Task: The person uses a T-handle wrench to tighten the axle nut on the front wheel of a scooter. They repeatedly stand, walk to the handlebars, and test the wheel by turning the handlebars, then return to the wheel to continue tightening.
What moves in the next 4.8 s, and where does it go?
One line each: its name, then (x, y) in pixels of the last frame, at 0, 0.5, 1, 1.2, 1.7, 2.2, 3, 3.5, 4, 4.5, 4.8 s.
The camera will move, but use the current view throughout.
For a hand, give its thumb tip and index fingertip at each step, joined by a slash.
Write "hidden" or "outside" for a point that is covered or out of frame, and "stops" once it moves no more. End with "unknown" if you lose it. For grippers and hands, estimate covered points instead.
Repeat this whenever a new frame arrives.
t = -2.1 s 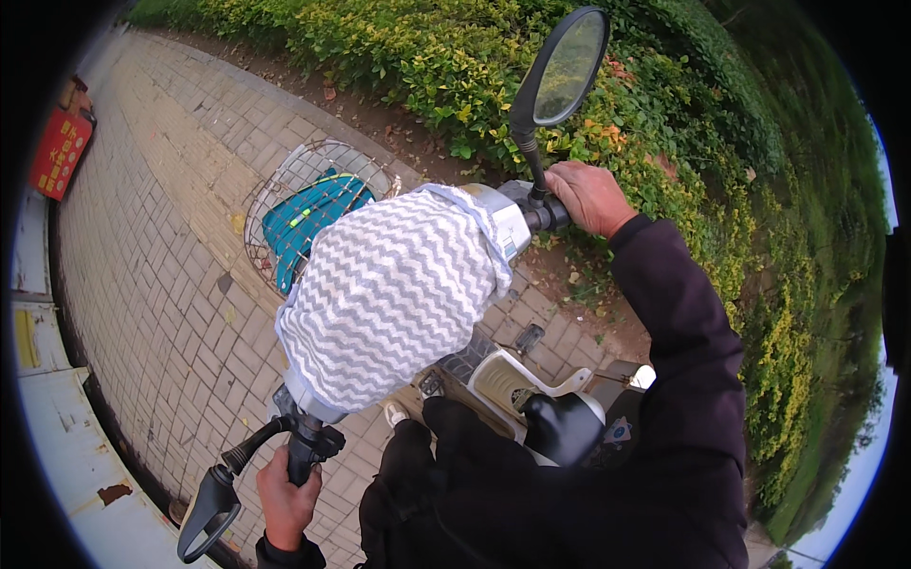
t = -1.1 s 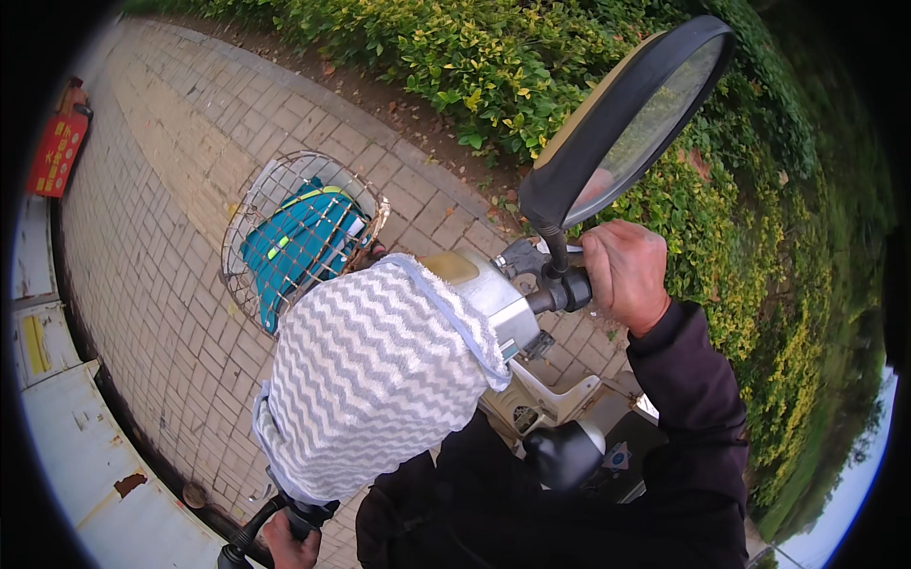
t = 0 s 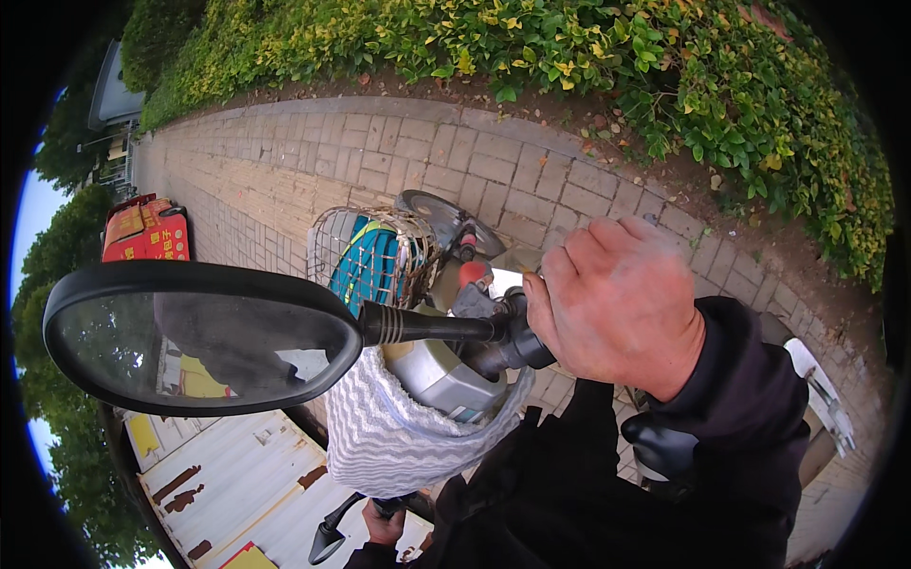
three-wheeled scooter with wire basket and striped cloth: (441, 370) (442, 373) (452, 365) (449, 355) (435, 368) (369, 446) (350, 466) (396, 388) (459, 339) (502, 354) (540, 399)
left hand: (401, 506)/(396, 497) (407, 504)/(395, 494) (416, 497)/(400, 480) (396, 502)/(384, 492) (402, 499)/(402, 491) (404, 498)/(399, 487) (390, 491)/(389, 484) (388, 486)/(387, 480) (387, 481)/(373, 470) (418, 487)/(403, 474) (457, 534)/(439, 523)
right hand: (538, 286)/(569, 275) (542, 252)/(574, 252) (580, 155)/(610, 148) (609, 59)/(624, 54) (452, 3)/outside (291, 523)/(280, 558) (274, 528)/(274, 539) (324, 292)/(343, 240) (534, 50)/(596, 60) (561, 91)/(616, 91) (656, 119)/(689, 118)

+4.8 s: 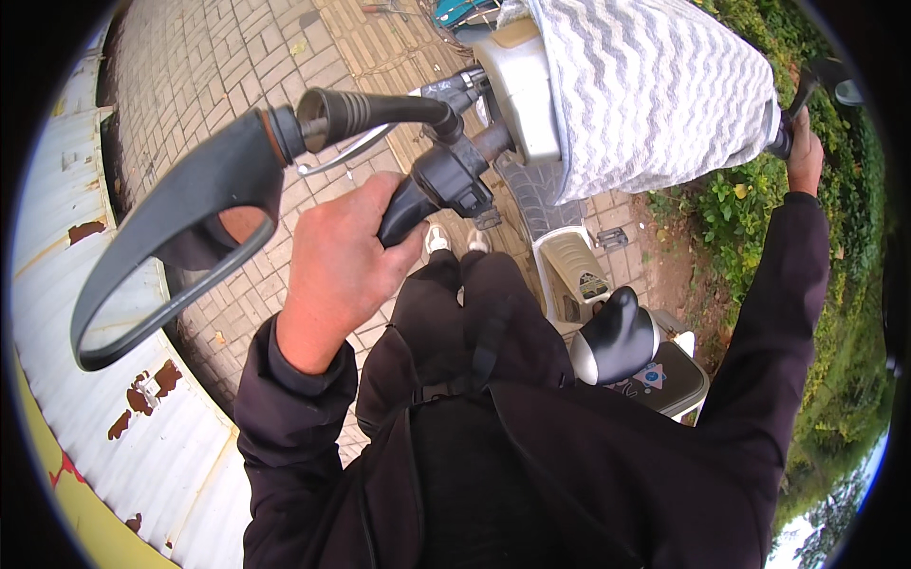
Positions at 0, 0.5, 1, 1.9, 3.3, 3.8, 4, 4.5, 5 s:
three-wheeled scooter with wire basket and striped cloth: (598, 135) (580, 197) (580, 260) (595, 173) (508, 25) stops
left hand: (415, 229)/(400, 188) (399, 344)/(380, 326) (398, 395)/(381, 388) (397, 317)/(374, 306) (234, 88)/(246, 83) (211, 0)/(222, 1) (217, 1)/(226, 3) outside outside
right hand: (799, 105)/(786, 123) (804, 162)/(782, 171) (788, 246)/(772, 238) (799, 167)/(784, 168) (752, 118)/(766, 130) (393, 270)/(401, 271) (348, 194)/(359, 204) (353, 79)/(365, 90) (345, 49)/(351, 59)

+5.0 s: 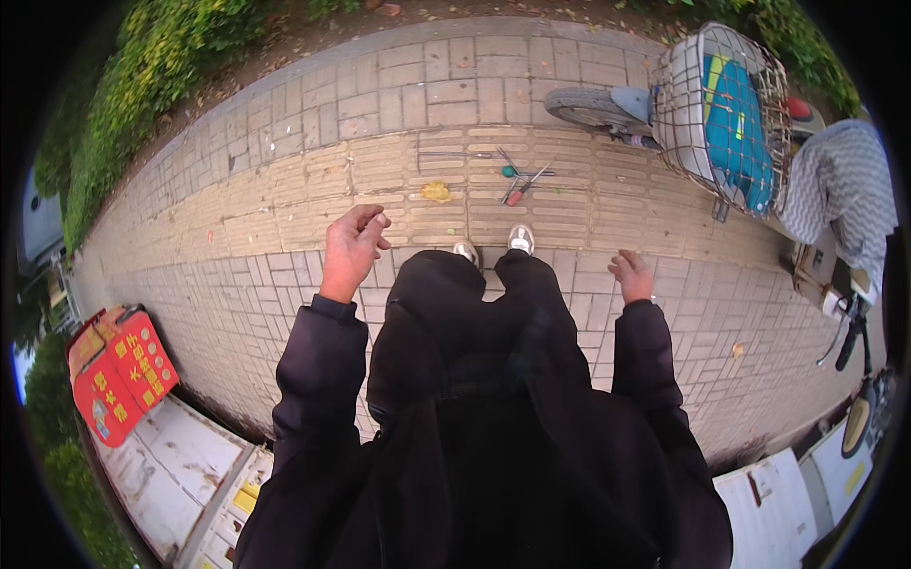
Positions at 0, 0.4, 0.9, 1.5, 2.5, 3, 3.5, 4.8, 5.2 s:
metal T-handle socket wrench: (453, 154) (453, 154) (453, 153) (475, 131) (519, 115) (538, 121) (554, 118) (562, 115) (561, 113)
left hand: (382, 218)/(385, 212) (434, 178)/(436, 178) (418, 161)/(423, 150) (438, 138)/(439, 136) (479, 117)/(482, 114) (507, 118)/(511, 120) (528, 114)/(530, 114) (526, 108)/(528, 113) (531, 115)/(535, 112)
right hand: (620, 258)/(620, 253) (540, 210)/(537, 211) (475, 155)/(471, 163) (500, 131)/(493, 135) (549, 115)/(545, 118) (573, 119)/(569, 121) (589, 116)/(586, 119) stops

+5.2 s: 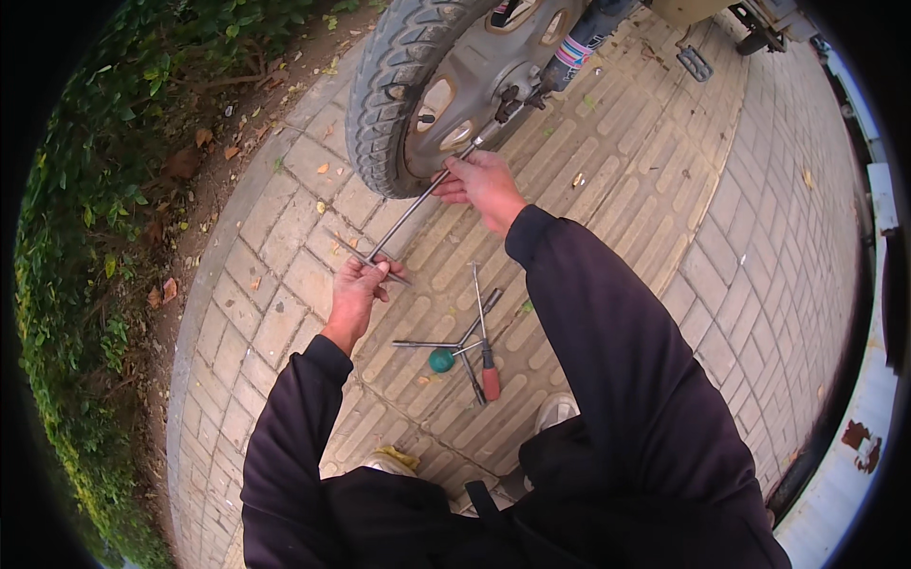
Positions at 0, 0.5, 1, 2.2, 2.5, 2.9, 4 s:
metal T-handle socket wrench: (413, 211) (425, 211) (430, 220) (436, 213) (434, 213) (439, 213) (433, 207)
left hand: (382, 263)/(385, 251) (390, 254)/(410, 272) (394, 261)/(408, 288) (389, 285)/(390, 273) (394, 265)/(408, 282) (394, 282)/(396, 264) (391, 263)/(400, 262)
right hand: (448, 157)/(443, 169) (451, 158)/(445, 169) (458, 155)/(450, 166) (463, 145)/(451, 158) (464, 145)/(449, 158) (464, 144)/(454, 161) (468, 138)/(451, 157)

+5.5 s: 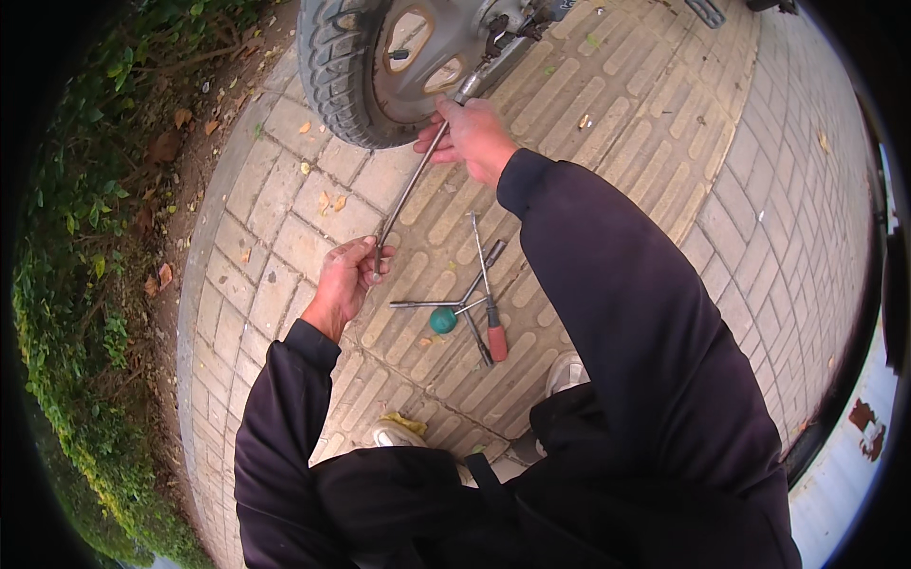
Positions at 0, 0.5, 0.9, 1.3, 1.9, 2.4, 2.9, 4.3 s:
metal T-handle socket wrench: (419, 171) (423, 159) (423, 159) (417, 153) (419, 154) (416, 153) (413, 154) (407, 156)
left hand: (369, 239)/(382, 245) (382, 226)/(393, 239) (380, 213)/(396, 229) (368, 216)/(376, 215) (375, 221)/(377, 228) (378, 219)/(373, 199) (378, 217)/(395, 219) (378, 215)/(391, 214)
right hand: (437, 96)/(433, 120) (448, 80)/(442, 103) (450, 82)/(442, 103) (447, 79)/(437, 100) (447, 83)/(438, 98) (449, 79)/(439, 97) stops

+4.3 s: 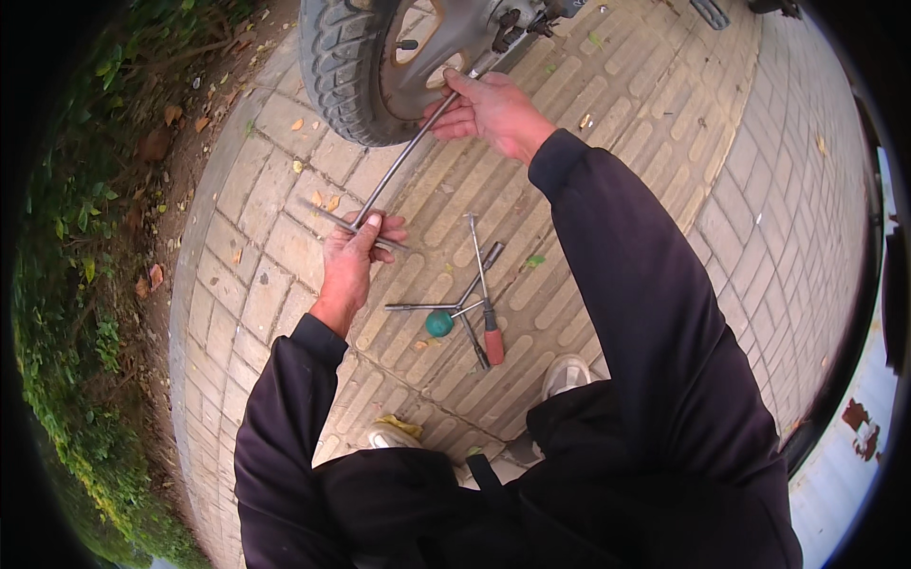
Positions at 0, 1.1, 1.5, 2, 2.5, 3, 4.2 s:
metal T-handle socket wrench: (403, 155) (383, 243) (372, 272) (358, 276) hidden hidden hidden
left hand: (373, 216)/(386, 214) (335, 291)/(345, 291) (320, 309)/(318, 327) (277, 413)/(295, 433) outside unknown
right hand: (447, 70)/(441, 95) (414, 182)/(424, 203) (445, 211)/(451, 220) (643, 311)/(638, 304) (781, 514)/(783, 509) unknown

